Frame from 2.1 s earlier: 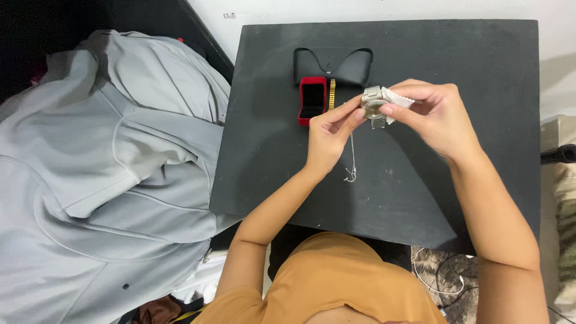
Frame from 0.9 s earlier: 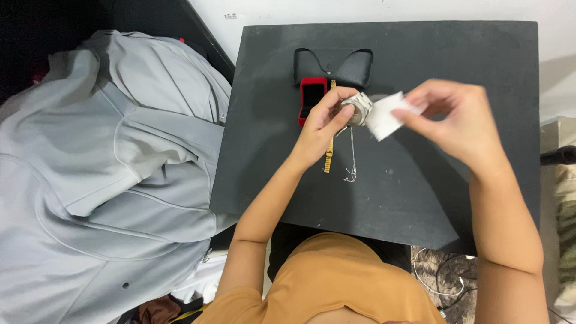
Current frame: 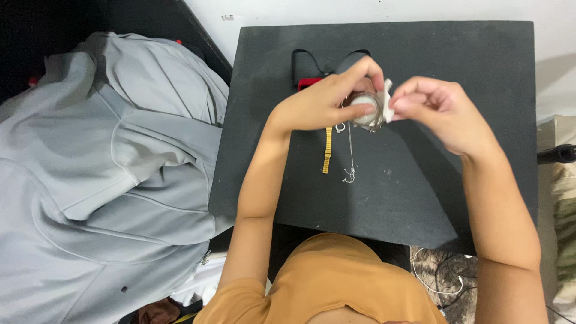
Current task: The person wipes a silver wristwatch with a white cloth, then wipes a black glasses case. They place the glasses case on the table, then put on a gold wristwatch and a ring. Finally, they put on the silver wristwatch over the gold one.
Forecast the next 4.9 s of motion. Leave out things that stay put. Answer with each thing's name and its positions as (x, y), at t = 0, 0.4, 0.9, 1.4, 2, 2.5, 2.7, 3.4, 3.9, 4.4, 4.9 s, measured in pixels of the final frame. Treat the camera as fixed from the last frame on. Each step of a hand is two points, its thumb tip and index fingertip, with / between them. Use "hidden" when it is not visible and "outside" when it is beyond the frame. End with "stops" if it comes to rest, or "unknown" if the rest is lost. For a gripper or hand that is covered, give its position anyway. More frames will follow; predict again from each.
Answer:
silver wristwatch: (367, 110) (379, 99) (371, 101) (377, 100) (377, 98) (378, 103) (382, 118) (389, 123) (388, 123) (387, 121) (386, 118)
white cloth: (388, 102) (394, 113) (395, 94) (387, 122) (385, 123) (390, 113) (397, 111) (401, 115) (409, 112) (406, 129) (402, 115)
left hand: (373, 111)/(375, 87) (395, 85)/(389, 75) (380, 82)/(376, 63) (405, 93)/(393, 74) (404, 89)/(393, 72) (403, 80)/(394, 67) (406, 78)/(398, 61) (408, 80)/(400, 59) (411, 85)/(404, 63) (413, 92)/(415, 73) (405, 80)/(404, 63)
right hand: (395, 104)/(388, 102) (393, 116)/(388, 106) (404, 105)/(401, 93) (384, 123)/(382, 114) (380, 117)/(376, 113) (380, 118)/(382, 109) (389, 106)/(387, 109) (401, 114)/(394, 117) (395, 120)/(402, 114) (390, 135)/(403, 129) (390, 123)/(387, 115)

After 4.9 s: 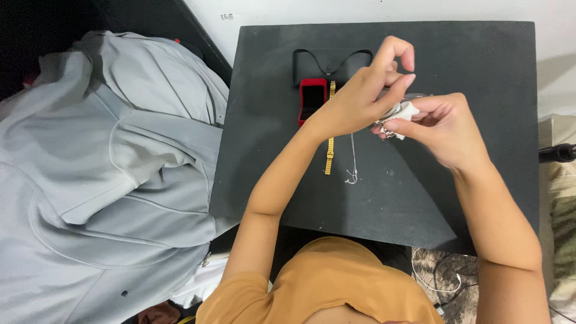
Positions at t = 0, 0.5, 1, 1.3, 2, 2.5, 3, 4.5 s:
silver wristwatch: (386, 120) (377, 104) (381, 105) (380, 108) (382, 107) (377, 101) (374, 99) (379, 112)
white cloth: (402, 116) (395, 126) (399, 124) (398, 110) (393, 115) (388, 123) (394, 132) (412, 101)
left hand: (405, 82)/(404, 63) (393, 63)/(382, 49) (398, 66)/(388, 54) (404, 72)/(394, 60) (404, 75)/(397, 62) (398, 69)/(386, 56) (390, 59)/(378, 48) (401, 111)/(376, 96)
right hand: (390, 124)/(387, 116) (384, 143)/(379, 137) (390, 135)/(383, 133) (393, 121)/(383, 111) (393, 114)/(391, 108) (385, 126)/(386, 120) (393, 143)/(395, 136) (413, 114)/(401, 110)

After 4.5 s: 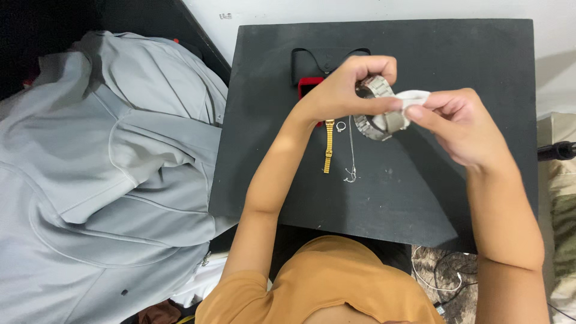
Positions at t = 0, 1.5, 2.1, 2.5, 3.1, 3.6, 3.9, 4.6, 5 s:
silver wristwatch: (378, 110) (387, 101) (385, 110) (384, 108) (394, 118) (395, 94) (396, 104) (377, 125) (378, 120)
white cloth: (411, 99) (408, 113) (408, 112) (405, 115) (415, 113) (454, 79) (451, 74) (412, 102) (433, 80)
left hand: (400, 109)/(375, 94) (413, 103)/(388, 97) (410, 91)/(388, 91) (404, 87)/(386, 86) (406, 109)/(398, 99) (410, 80)/(392, 77) (411, 78)/(410, 69) (386, 108)/(382, 114) (384, 97)/(376, 107)
right hand: (412, 112)/(400, 108) (401, 119)/(402, 106) (402, 122)/(400, 106) (405, 122)/(401, 110) (412, 119)/(393, 121) (415, 90)/(425, 77) (432, 78)/(435, 53) (406, 114)/(398, 110) (425, 87)/(409, 91)

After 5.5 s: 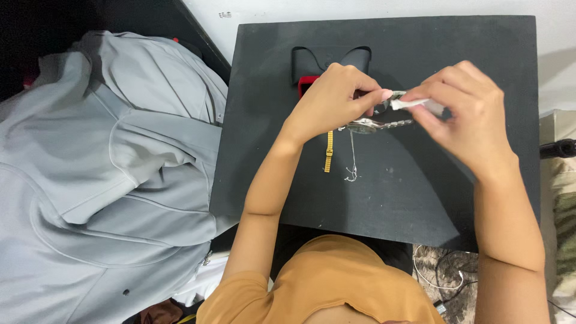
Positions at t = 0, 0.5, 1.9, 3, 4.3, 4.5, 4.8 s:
silver wristwatch: (378, 118) (381, 124) (382, 127) (386, 129) (385, 120) (386, 122) (388, 125)
white cloth: (418, 105) (422, 105) (420, 101) (427, 103) (438, 101) (441, 92) (437, 102)
left hand: (387, 94)/(375, 107) (398, 99)/(388, 109) (401, 91)/(397, 102) (403, 97)/(395, 111) (397, 89)/(388, 103) (398, 92)/(392, 103) (398, 93)/(391, 107)
right hand: (414, 106)/(411, 97) (411, 108)/(413, 94) (405, 97)/(407, 94) (409, 103)/(408, 95) (433, 102)/(428, 90) (428, 95)/(429, 75) (423, 98)/(427, 93)

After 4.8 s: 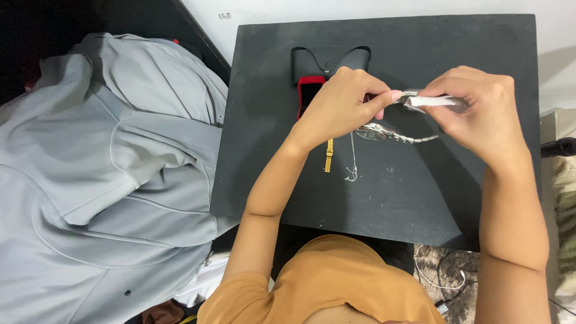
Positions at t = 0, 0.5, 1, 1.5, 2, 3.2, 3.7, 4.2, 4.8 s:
silver wristwatch: (387, 126) (388, 126) (394, 117) (378, 108) (389, 114) (385, 99) (389, 108) (380, 96) (385, 103)
white cloth: (436, 103) (437, 102) (462, 99) (431, 114) (408, 130) (441, 100) (423, 99) (408, 106) (405, 122)
left hand: (396, 94)/(390, 108) (395, 93)/(394, 102) (392, 83)/(396, 81) (385, 94)/(401, 77) (396, 99)/(414, 91) (386, 79)/(393, 76) (394, 85)/(402, 86) (376, 67)/(386, 69) (387, 76)/(396, 74)
right hand: (422, 99)/(426, 94) (414, 97)/(428, 93) (445, 88)/(447, 85) (432, 104)/(437, 98) (406, 116)/(405, 104) (451, 90)/(438, 86) (421, 92)/(424, 89) (435, 99)/(423, 101) (407, 113)/(409, 110)

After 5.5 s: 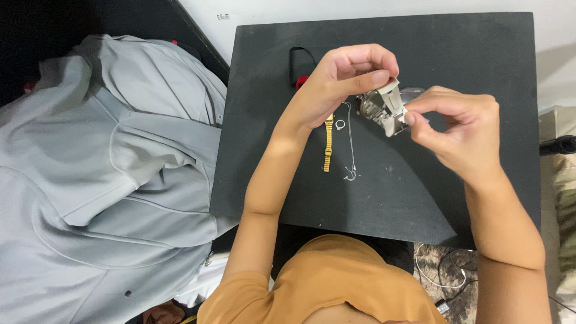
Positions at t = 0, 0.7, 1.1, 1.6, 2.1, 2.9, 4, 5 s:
silver wristwatch: (382, 106) (377, 103) (375, 105) (383, 113) (385, 114) (375, 107) (370, 102) (377, 101)
white cloth: (396, 121) (397, 122) (401, 125) (407, 124) (410, 123) (411, 128) (419, 83) (401, 113)
left hand: (384, 78)/(393, 77) (370, 73)/(379, 71) (364, 72)/(371, 72) (380, 87)/(390, 87) (384, 88)/(392, 86) (361, 76)/(369, 72) (370, 79)/(380, 76) (379, 60)/(393, 64)
right hand: (406, 116)/(405, 116) (406, 118)/(405, 119) (408, 124)/(409, 126) (410, 122)/(410, 123) (412, 121)/(412, 125) (411, 123)/(411, 127) (445, 67)/(421, 66) (400, 110)/(399, 105)

